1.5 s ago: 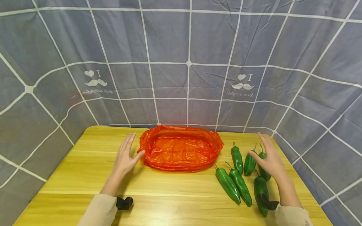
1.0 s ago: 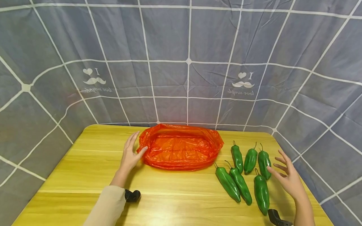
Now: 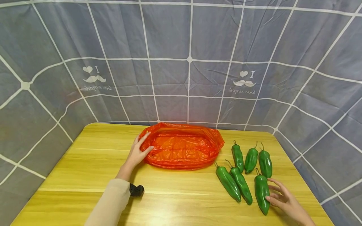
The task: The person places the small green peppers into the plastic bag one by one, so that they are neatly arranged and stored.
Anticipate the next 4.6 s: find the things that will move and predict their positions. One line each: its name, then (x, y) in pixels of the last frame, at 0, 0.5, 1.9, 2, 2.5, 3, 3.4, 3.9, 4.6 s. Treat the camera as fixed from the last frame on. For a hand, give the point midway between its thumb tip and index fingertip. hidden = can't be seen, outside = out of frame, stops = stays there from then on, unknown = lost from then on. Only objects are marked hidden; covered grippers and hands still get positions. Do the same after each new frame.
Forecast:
green pepper: (262, 194) (262, 194) (261, 192) (261, 192) (264, 185) (250, 170) (234, 161) (213, 155) (188, 148)
right hand: (267, 188) (262, 189) (259, 191) (260, 191) (263, 186) (249, 172) (233, 164) (211, 157) (186, 149)

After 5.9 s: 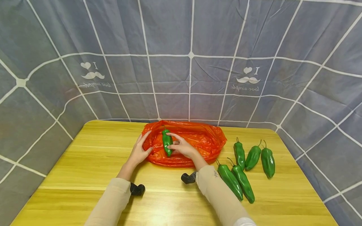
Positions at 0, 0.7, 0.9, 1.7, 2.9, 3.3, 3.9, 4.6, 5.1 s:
green pepper: (167, 143) (163, 143) (162, 143) (157, 144) stops
right hand: (165, 141) (160, 141) (158, 141) (154, 142) (155, 143) (156, 141) (168, 139) (196, 142) (220, 150)

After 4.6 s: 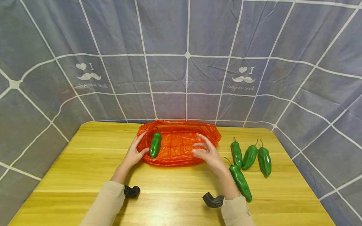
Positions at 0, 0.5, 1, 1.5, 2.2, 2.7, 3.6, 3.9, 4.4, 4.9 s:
green pepper: (241, 182) (241, 182) (241, 182) (241, 182) (241, 182) (240, 183) (241, 178) (239, 173) (234, 166) (226, 159)
right hand: (193, 142) (217, 149) (238, 158) (243, 168) (241, 175) (239, 176) (239, 171) (240, 167) (235, 161) (225, 156)

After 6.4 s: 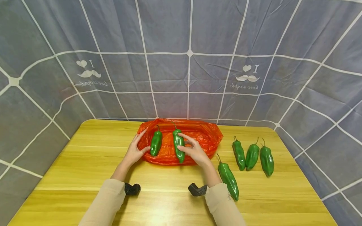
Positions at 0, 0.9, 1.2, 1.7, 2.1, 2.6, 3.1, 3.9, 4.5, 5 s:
green pepper: (179, 146) (169, 143) stops
right hand: (176, 140) (165, 137) (163, 138) (162, 138) (161, 139) (161, 140) (162, 140) (163, 140) (170, 135) (187, 137)

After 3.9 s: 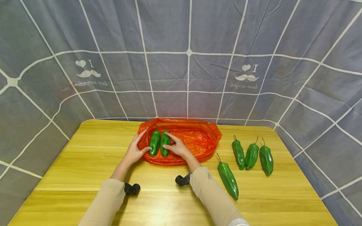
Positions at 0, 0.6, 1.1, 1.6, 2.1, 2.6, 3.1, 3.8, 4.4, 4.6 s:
right hand: (162, 139) (169, 134) (186, 136) (207, 142) (223, 154) (229, 167) (227, 173) (224, 174) stops

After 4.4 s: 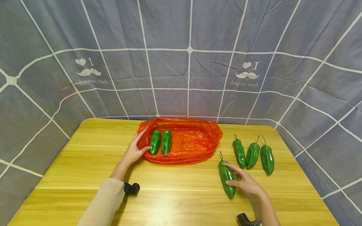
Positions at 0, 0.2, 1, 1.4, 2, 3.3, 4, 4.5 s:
green pepper: (227, 178) (226, 176) (212, 161) (199, 153) (184, 146) (177, 142) stops
right hand: (223, 173) (222, 171) (210, 156) (196, 149) (181, 140) (174, 137) stops

